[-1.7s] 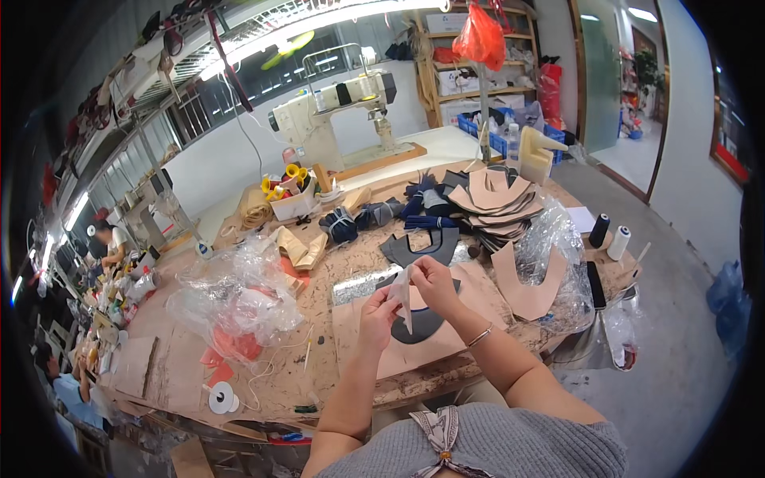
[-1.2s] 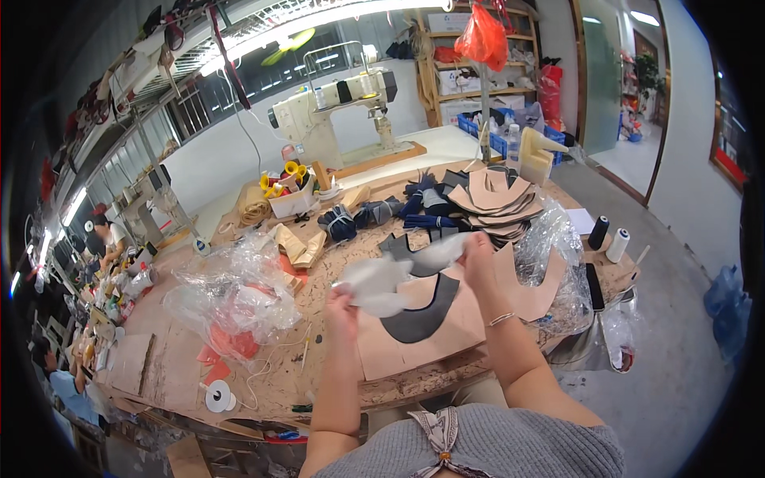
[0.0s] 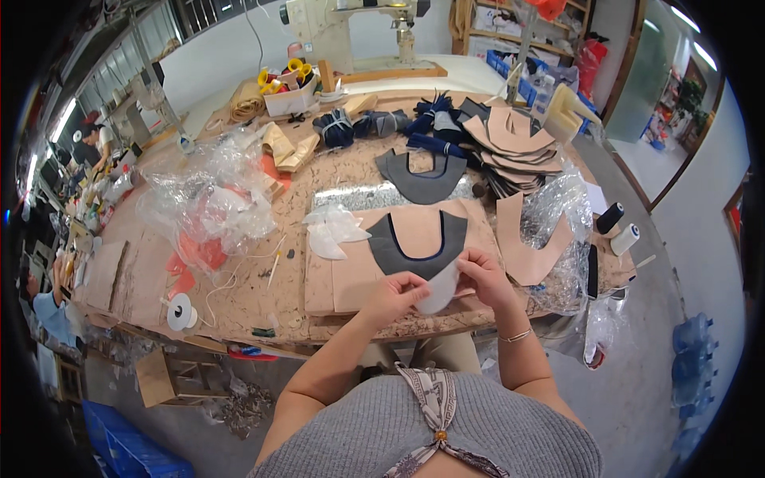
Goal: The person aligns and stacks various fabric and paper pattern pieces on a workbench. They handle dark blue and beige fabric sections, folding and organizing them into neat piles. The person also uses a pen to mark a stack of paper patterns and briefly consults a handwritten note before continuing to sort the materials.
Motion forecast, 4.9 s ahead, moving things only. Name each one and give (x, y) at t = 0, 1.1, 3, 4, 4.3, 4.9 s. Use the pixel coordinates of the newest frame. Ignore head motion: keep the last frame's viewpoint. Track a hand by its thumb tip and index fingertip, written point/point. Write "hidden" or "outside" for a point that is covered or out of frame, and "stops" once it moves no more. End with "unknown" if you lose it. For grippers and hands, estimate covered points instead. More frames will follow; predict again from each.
white crescent piece: (439, 288) (422, 280) (418, 286) (424, 282) (421, 282) (416, 282)
beige U-shaped lining piece with yellow back: hidden hidden hidden (552, 209) (533, 260) (533, 260)
beige U-shaped lining piece: (527, 259) (527, 259) (520, 247) (563, 167) (562, 178) (597, 173)
left hand: (430, 293)/(428, 290) (410, 279)/(400, 268) (424, 320)/(422, 292) (442, 305)/(445, 277) (514, 229)/(499, 196) (451, 165)/(449, 158)
right hand: (459, 261)/(458, 268) (453, 267)/(459, 269) (519, 276)/(531, 244) (586, 150)/(585, 145) (592, 146)/(591, 141) (611, 173)/(611, 168)

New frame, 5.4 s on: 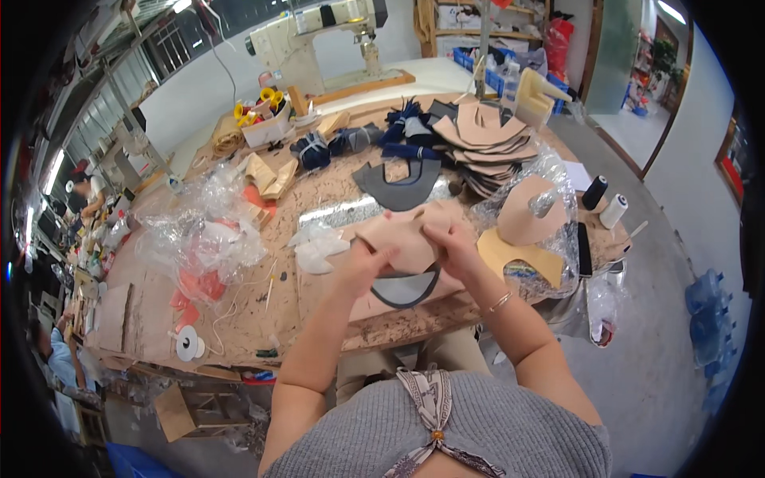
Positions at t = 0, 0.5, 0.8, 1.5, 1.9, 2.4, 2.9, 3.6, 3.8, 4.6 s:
beige U-shaped lining piece: (403, 241) (398, 279) (397, 279) (394, 276) (391, 274) (406, 275) (392, 261) stops
left hand: (396, 244)/(390, 216) (384, 271)/(372, 258) (384, 271)/(371, 259) (363, 237)/(357, 211) (364, 239)/(357, 207) (420, 281)/(401, 241) (445, 318)/(434, 272) (453, 319)/(436, 263) (451, 324)/(435, 266) (421, 322)/(420, 298)
right hand: (431, 225)/(421, 221) (416, 271)/(420, 258) (417, 274)/(422, 260) (415, 279)/(429, 273) (414, 281)/(428, 273) (425, 256)/(428, 250) (440, 228)/(445, 229) (422, 251)/(431, 225) (420, 232)/(430, 205) (369, 276)/(366, 245)

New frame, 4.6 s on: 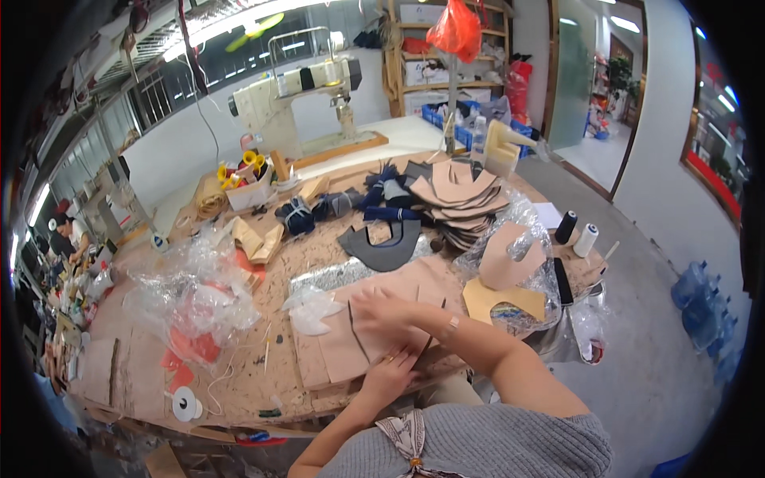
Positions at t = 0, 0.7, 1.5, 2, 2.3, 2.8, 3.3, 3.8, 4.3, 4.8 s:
bunch of white crescent pieces: (311, 308) (311, 308) (314, 308) (309, 313) (310, 295) (329, 307) (337, 324) (310, 289) (308, 299) (308, 299)
white crescent piece: hidden hidden hidden hidden hidden hidden (355, 292) (414, 245) (392, 321) (395, 341)
dark gray U-shaped fabric piece: (382, 256) (382, 256) (371, 324) (386, 323) stops
beige U-shaped lining piece: (392, 332) (461, 180) stops
left hand: (418, 372)/(415, 349) (402, 323)/(396, 306) (309, 305)/(289, 292) (300, 311)/(268, 296) (312, 303)/(293, 285) (326, 312)/(320, 307) (336, 312)/(333, 304) (299, 292)/(293, 286) (380, 313)/(396, 311) (385, 341)/(371, 321)
right hand: (364, 334)/(357, 305) (453, 203)/(448, 184) (408, 329)/(396, 314) (330, 305)/(327, 296) (315, 298)/(319, 286) (346, 273)/(354, 275) (367, 265)/(371, 269) (433, 228)/(432, 234) (414, 316)/(409, 312) (419, 336)/(417, 332)

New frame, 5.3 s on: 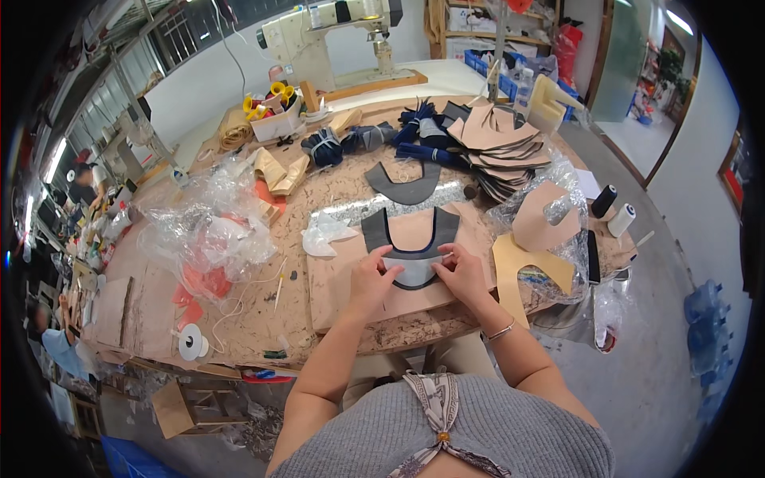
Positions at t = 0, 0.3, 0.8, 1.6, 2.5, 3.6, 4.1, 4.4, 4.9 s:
white crescent piece: (412, 271) (412, 271) (406, 271) (418, 289) (406, 295) hidden hidden hidden hidden
beige U-shaped lining piece with yellow back: (520, 261) (520, 261) (520, 261) (520, 261) (456, 260) (411, 285) (414, 287) (414, 288) (407, 285)
left hand: (399, 269)/(389, 247) (400, 270)/(389, 248) (397, 270)/(383, 242) (425, 331)/(409, 289) (445, 287)/(465, 276) (392, 287)/(383, 277) (397, 291)/(384, 284) (399, 293)/(382, 288) (372, 252)/(360, 228)
right hand: (435, 266)/(440, 252) (434, 267)/(441, 251) (431, 269)/(436, 253) (440, 294)/(440, 278) (463, 283)/(467, 259) (430, 273)/(438, 257) (431, 274)/(440, 259) stops

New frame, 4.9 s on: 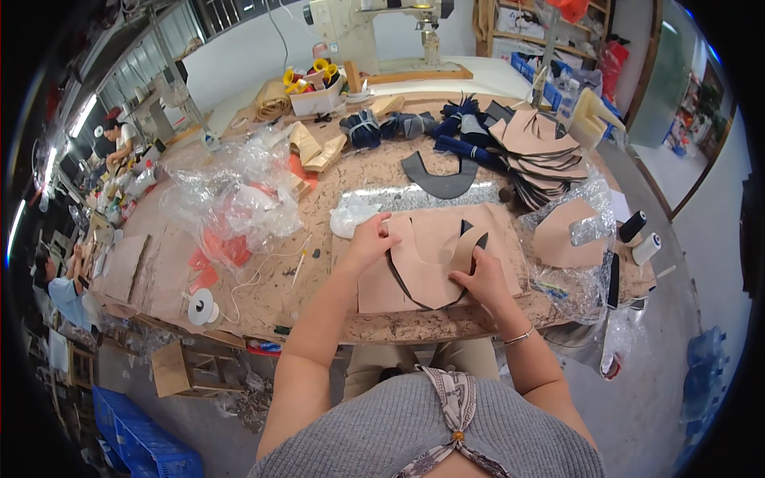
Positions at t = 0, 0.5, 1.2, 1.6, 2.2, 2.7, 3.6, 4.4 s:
beige U-shaped lining piece with yellow back: (428, 280) (429, 279) (438, 275) (427, 267) (430, 265) (427, 261) (435, 268) (434, 264)
left hand: (399, 241)/(390, 216) (404, 243)/(389, 206) (447, 320)/(431, 266) (476, 325)/(457, 276) (476, 305)/(463, 277) (457, 287)/(452, 266) (487, 315)/(473, 279) (487, 311)/(475, 264)
right hand: (453, 275)/(467, 262) (452, 276)/(468, 264) (452, 276)/(470, 266) (458, 263)/(466, 256) (476, 234)/(479, 234) (460, 254)/(461, 245) (480, 234)/(483, 231) (493, 236)/(493, 231)

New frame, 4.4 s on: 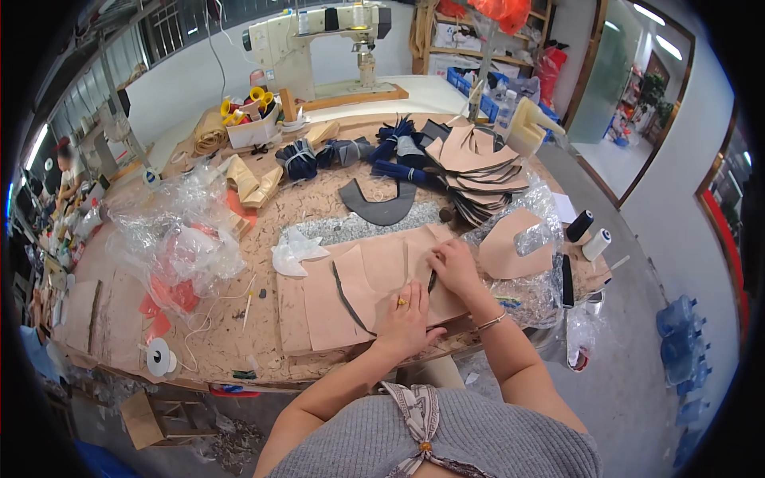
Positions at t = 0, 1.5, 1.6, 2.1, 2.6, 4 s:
left hand: (441, 330)/(423, 286) (438, 342)/(420, 289) (433, 348)/(415, 296) (440, 349)/(423, 306) (413, 357)/(403, 323) (385, 330)/(378, 316)
right hand: (437, 256)/(437, 251) (412, 265)/(415, 241) (413, 253)/(420, 230) (340, 298)/(344, 262) (381, 326)/(385, 288) (394, 215)/(383, 210)

